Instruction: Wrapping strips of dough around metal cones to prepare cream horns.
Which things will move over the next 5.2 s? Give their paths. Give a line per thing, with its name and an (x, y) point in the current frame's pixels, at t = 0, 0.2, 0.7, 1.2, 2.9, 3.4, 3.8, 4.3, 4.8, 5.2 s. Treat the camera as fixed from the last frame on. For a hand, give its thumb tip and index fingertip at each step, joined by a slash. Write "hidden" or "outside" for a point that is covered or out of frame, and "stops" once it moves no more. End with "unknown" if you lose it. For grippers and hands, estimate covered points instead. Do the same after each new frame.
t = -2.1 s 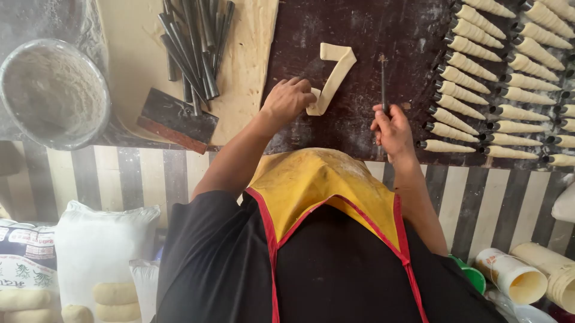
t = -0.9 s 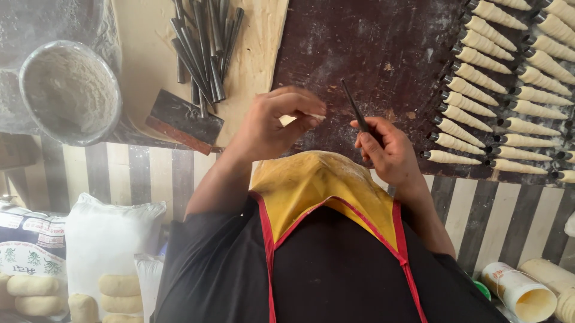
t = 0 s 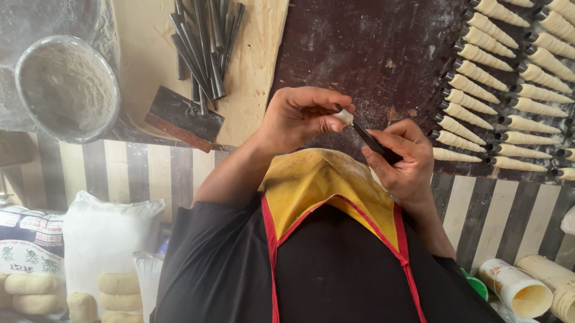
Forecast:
long dough strip: (344, 117) (343, 113) (323, 99) (332, 91) (304, 80) (287, 92) (312, 94) (292, 115) (310, 109) (290, 115)
dark metal cone: (367, 137) (361, 135) (361, 116) (357, 114) hidden (347, 4) (327, 107) (318, 131) (330, 128) (313, 124)
left hand: (336, 127)/(344, 104) (338, 120)/(346, 99) (322, 97)/(326, 80) (331, 90)/(337, 67) (311, 76)/(308, 66) (287, 77)/(287, 70) (308, 96)/(298, 62) (299, 120)/(296, 78) (307, 115)/(310, 89) (296, 112)/(301, 97)
right hand: (362, 148)/(369, 131) (362, 156)/(366, 132) (393, 147)/(401, 133) (369, 137)/(384, 120) outside (354, 20)/(344, 3) (340, 122)/(329, 106) (327, 143)/(325, 127) (334, 146)/(337, 124) (342, 146)/(342, 138)

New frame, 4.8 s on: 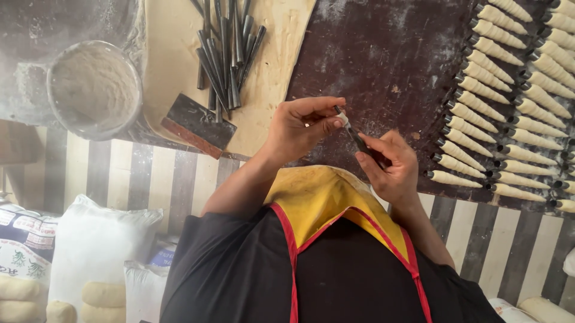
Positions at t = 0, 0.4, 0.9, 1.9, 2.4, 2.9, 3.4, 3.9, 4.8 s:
long dough strip: (341, 119) (323, 123) (323, 116) (330, 116) (327, 118) (330, 118) (328, 123) (331, 122) (340, 121)
dark metal cone: (356, 138) (343, 133) (348, 132) (351, 132) (342, 128) (342, 128) (339, 132) (340, 128) (343, 125)
left hand: (338, 124)/(342, 102) (329, 121)/(334, 108) (319, 118)/(326, 98) (329, 129)/(337, 108) (334, 134)/(340, 112) (341, 139)/(344, 116) (343, 144)/(343, 117) (347, 150)/(346, 119) (352, 154)/(355, 121)
right hand: (359, 155)/(363, 135) (369, 154)/(368, 147) (394, 135)/(366, 146) (385, 154)/(364, 165) (404, 144)/(372, 168) (391, 146)/(366, 167) (367, 156)/(372, 158) (369, 155)/(366, 150) (391, 147)/(369, 167)

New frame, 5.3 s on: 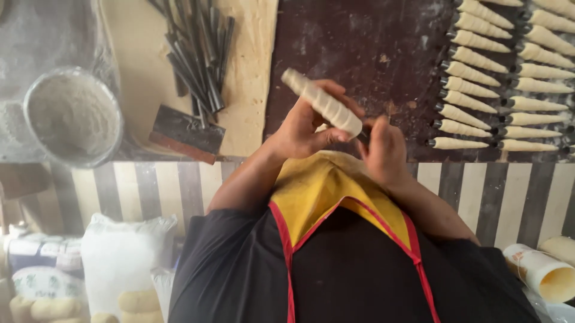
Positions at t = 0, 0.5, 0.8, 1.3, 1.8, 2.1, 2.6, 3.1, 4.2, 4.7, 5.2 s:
long dough strip: (324, 103) (340, 98) (344, 93) (347, 90) (350, 88) (362, 86) (394, 87) (418, 82) outside outside outside
dark metal cone: (328, 107) (343, 101) (349, 97) (348, 91) (351, 89) (363, 91) (393, 92) (416, 83) outside outside outside
left hand: (347, 138)/(343, 92) (348, 135)/(339, 79) (348, 131)/(338, 81) (346, 128)/(340, 77) (345, 126)/(345, 86) (349, 132)/(343, 84) (335, 125)/(337, 119) (371, 127)/(368, 111) (382, 39)/(391, 21) outside (385, 9)/(388, 5)
right hand: (386, 116)/(365, 143) (380, 110)/(344, 124) (384, 111)/(345, 120) (382, 104)/(350, 136) (352, 128)/(354, 93) (353, 129)/(347, 102) (370, 136)/(369, 111) (379, 119)/(389, 99) (397, 42)/(425, 16) (399, 37)/(401, 34) (406, 38)/(407, 39)

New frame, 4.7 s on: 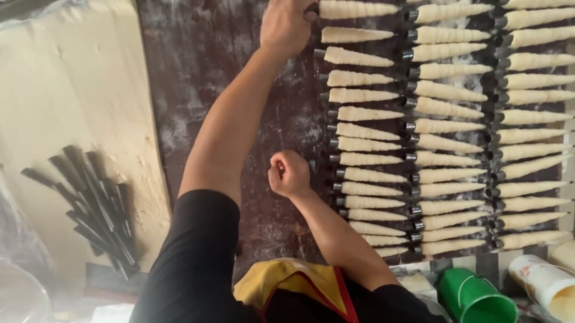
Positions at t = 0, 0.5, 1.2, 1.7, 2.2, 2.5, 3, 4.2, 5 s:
long dough strip: (356, 9) (321, 74) stops
dark metal cone: (352, 9) (318, 74) stops
short dough strip: (202, 246) (202, 246) (202, 246) (202, 246) (202, 246) (202, 252) (165, 314) outside outside
dark metal cone: hidden hidden hidden (133, 221) (252, 235) (237, 245) (203, 302) outside outside
left hand: (311, 13)/(313, 0) (250, 143)/(253, 136) (97, 220)/(79, 220) (157, 245)/(166, 237) (201, 231)/(203, 220) (205, 236)/(201, 227) outside outside outside
right hand: (274, 162)/(274, 161) (284, 159)/(285, 159) (253, 217)/(246, 209) (244, 239)/(238, 233) (251, 249)/(250, 241) (243, 265)/(242, 246) outside/(211, 296) outside outside

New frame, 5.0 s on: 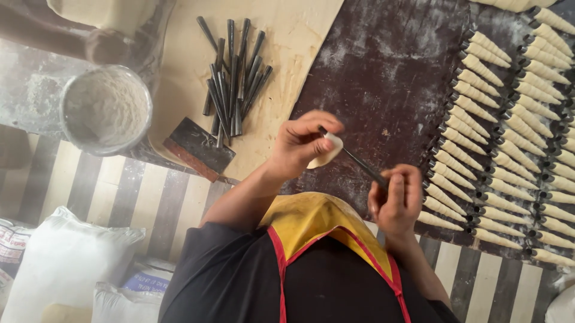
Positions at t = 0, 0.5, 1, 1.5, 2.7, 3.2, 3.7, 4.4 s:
short dough strip: (329, 151) (335, 146) (334, 146) (339, 148) hidden (294, 153) stops
dark metal cone: (356, 159) (359, 163) (352, 156) (351, 158) (360, 163) (419, 171) (402, 185) (364, 171)
left hand: (329, 142)/(334, 131) (333, 140)/(340, 128) (333, 143)/(338, 130) (337, 146)/(341, 116) (323, 152)/(332, 145) (335, 211)/(354, 192) (351, 196)/(362, 188) (356, 156)/(361, 147)
right hand: (392, 176)/(386, 175) (393, 170)/(380, 204) (382, 178)/(376, 187) (358, 177)/(356, 168) (366, 183)/(362, 175) (414, 194)/(410, 187) (403, 204)/(398, 197) (374, 188)/(368, 184)

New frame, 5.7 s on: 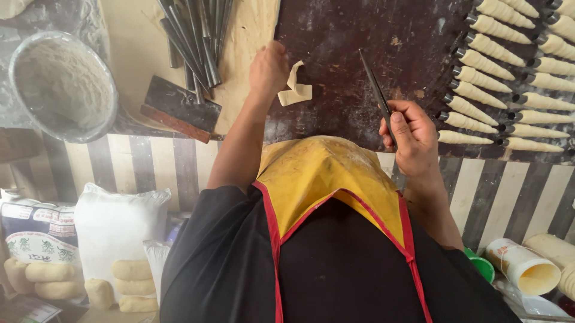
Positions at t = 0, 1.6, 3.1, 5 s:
short dough strip: (295, 88) (345, 110) (331, 93) (343, 104)
dark metal cone: (377, 93) (367, 125) (357, 106) (356, 116)
left hand: (289, 56)/(282, 54) (340, 109)/(342, 76) (331, 97)/(336, 76) (352, 124)/(356, 94)
right hand: (395, 113)/(384, 108) (372, 141)/(382, 130) (399, 125)/(391, 146) (394, 129)/(390, 141)

